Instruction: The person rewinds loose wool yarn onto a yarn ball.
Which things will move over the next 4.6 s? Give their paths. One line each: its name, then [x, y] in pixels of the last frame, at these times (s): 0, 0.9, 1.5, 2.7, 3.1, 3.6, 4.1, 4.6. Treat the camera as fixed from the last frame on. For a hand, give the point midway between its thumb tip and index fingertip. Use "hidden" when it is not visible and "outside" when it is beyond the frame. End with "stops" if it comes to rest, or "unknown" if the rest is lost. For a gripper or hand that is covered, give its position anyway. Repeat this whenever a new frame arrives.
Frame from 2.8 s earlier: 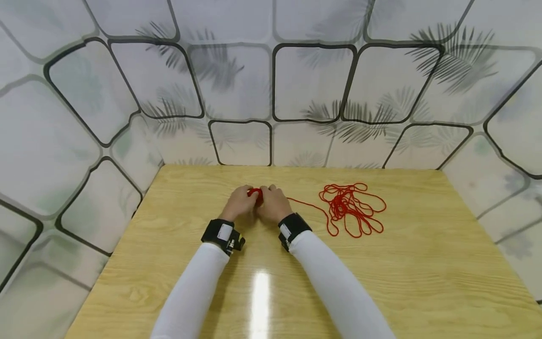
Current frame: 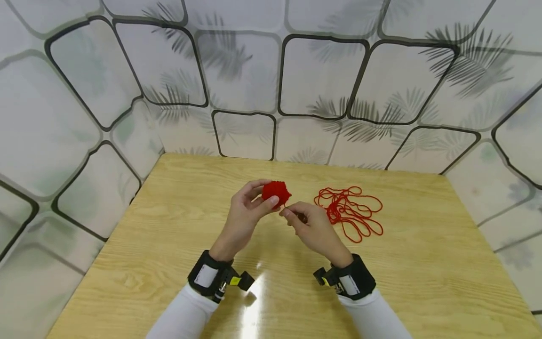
red yarn ball: [275, 194] [270, 194] [273, 198] [275, 185] [274, 187] [282, 204] [290, 217] [277, 193]
loose red yarn: [349, 211] [342, 219] [341, 219] [335, 223] [335, 223] [318, 226] [319, 228] [324, 228]
left hand: [275, 192] [273, 191] [278, 197] [273, 183] [275, 185] [284, 200] [290, 212] [274, 190]
right hand: [282, 216] [275, 220] [277, 213] [277, 209] [275, 214] [287, 187] [291, 177] [284, 199]

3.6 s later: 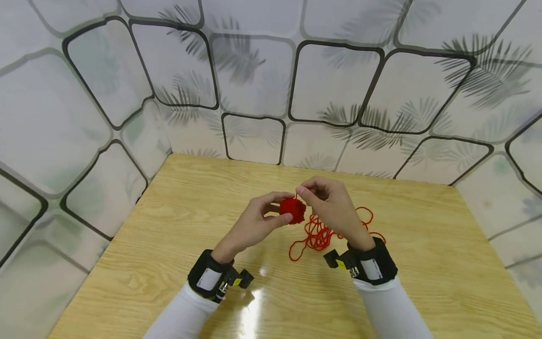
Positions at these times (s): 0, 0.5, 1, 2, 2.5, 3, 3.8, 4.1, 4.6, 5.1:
red yarn ball: [292, 210] [300, 224] [287, 198] [287, 202] [296, 224] [289, 210] [279, 185] [288, 203] [300, 239] [283, 197]
loose red yarn: [326, 234] [328, 235] [332, 236] [328, 237] [332, 232] [328, 234] [329, 231] [326, 240] [330, 239] [324, 244]
left hand: [293, 206] [299, 219] [285, 195] [287, 199] [295, 224] [281, 206] [283, 187] [292, 204] [299, 237] [272, 194]
right hand: [297, 192] [301, 183] [293, 205] [303, 212] [321, 178] [302, 196] [296, 213] [307, 201] [318, 188] [302, 204]

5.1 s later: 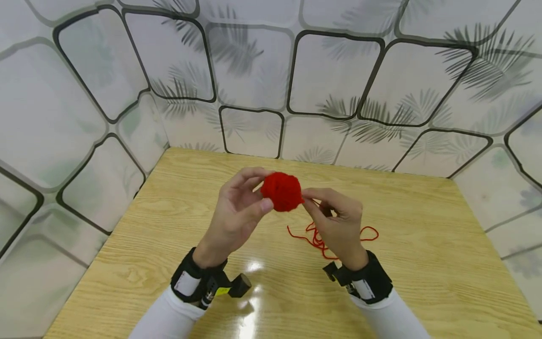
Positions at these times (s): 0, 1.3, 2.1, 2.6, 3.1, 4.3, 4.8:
red yarn ball: [281, 191] [298, 239] [287, 195] [283, 189] [290, 239] [273, 179] [282, 184]
loose red yarn: [323, 238] [324, 239] [322, 241] [326, 240] [319, 240] [313, 242] [306, 244]
left hand: [271, 188] [297, 231] [284, 193] [287, 193] [296, 239] [265, 179] [281, 190]
right hand: [300, 199] [313, 198] [288, 219] [291, 237] [314, 225] [290, 226] [301, 237]

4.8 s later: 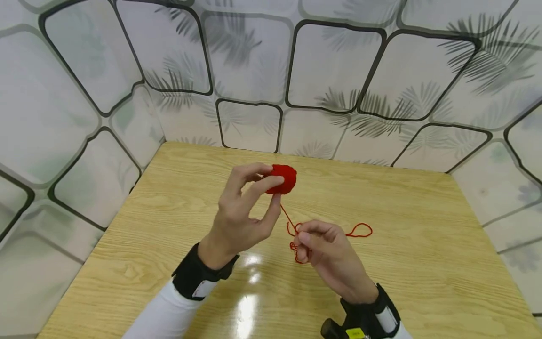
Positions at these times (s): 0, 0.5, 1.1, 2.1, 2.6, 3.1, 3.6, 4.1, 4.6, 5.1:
red yarn ball: [280, 180] [279, 225] [298, 263] [270, 190] [272, 207] [280, 247] [286, 249] [269, 202] stops
loose red yarn: [305, 241] [312, 241] [324, 238] [311, 254] [312, 267] [324, 257] [327, 247] [315, 251] [311, 264] [310, 271]
left hand: [279, 187] [284, 229] [293, 246] [264, 195] [274, 208] [280, 237] [282, 235] [257, 198] [267, 201] [272, 205]
right hand: [299, 234] [317, 224] [325, 192] [289, 240] [304, 237] [316, 214] [319, 193] [294, 214] [292, 234] [295, 241]

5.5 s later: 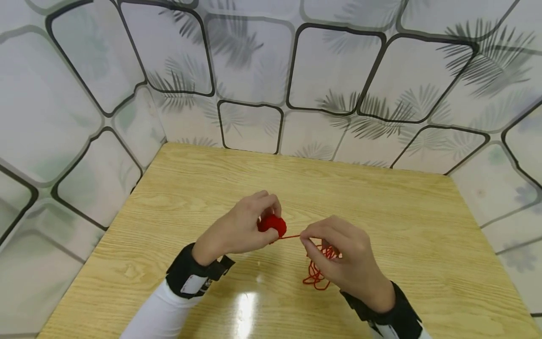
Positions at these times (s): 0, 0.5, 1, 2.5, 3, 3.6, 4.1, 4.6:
red yarn ball: [273, 226] [281, 268] [282, 277] [271, 209] [283, 249] [279, 244] [270, 193] [269, 180]
loose red yarn: [320, 266] [320, 265] [323, 243] [315, 257] [319, 255] [318, 255] [314, 256] [311, 261]
left hand: [276, 225] [281, 253] [281, 258] [275, 209] [284, 236] [276, 229] [261, 189] [273, 186]
right hand: [300, 239] [314, 224] [323, 197] [300, 227] [314, 192] [317, 186] [292, 214] [290, 236]

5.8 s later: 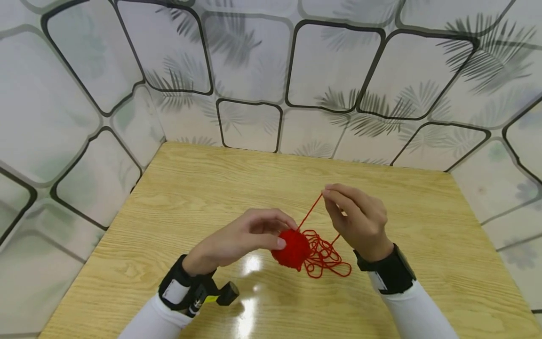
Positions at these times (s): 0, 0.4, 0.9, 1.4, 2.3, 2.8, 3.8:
red yarn ball: [290, 249] [292, 247] [282, 209] [287, 195] [279, 236] [300, 260] [284, 195]
loose red yarn: [321, 255] [320, 255] [316, 253] [309, 261] [313, 261] [323, 261] [308, 264]
left hand: [292, 236] [288, 234] [273, 204] [285, 202] [283, 229] [295, 246] [283, 203]
right hand: [324, 194] [318, 193] [301, 211] [297, 239] [325, 210] [328, 182] [295, 247]

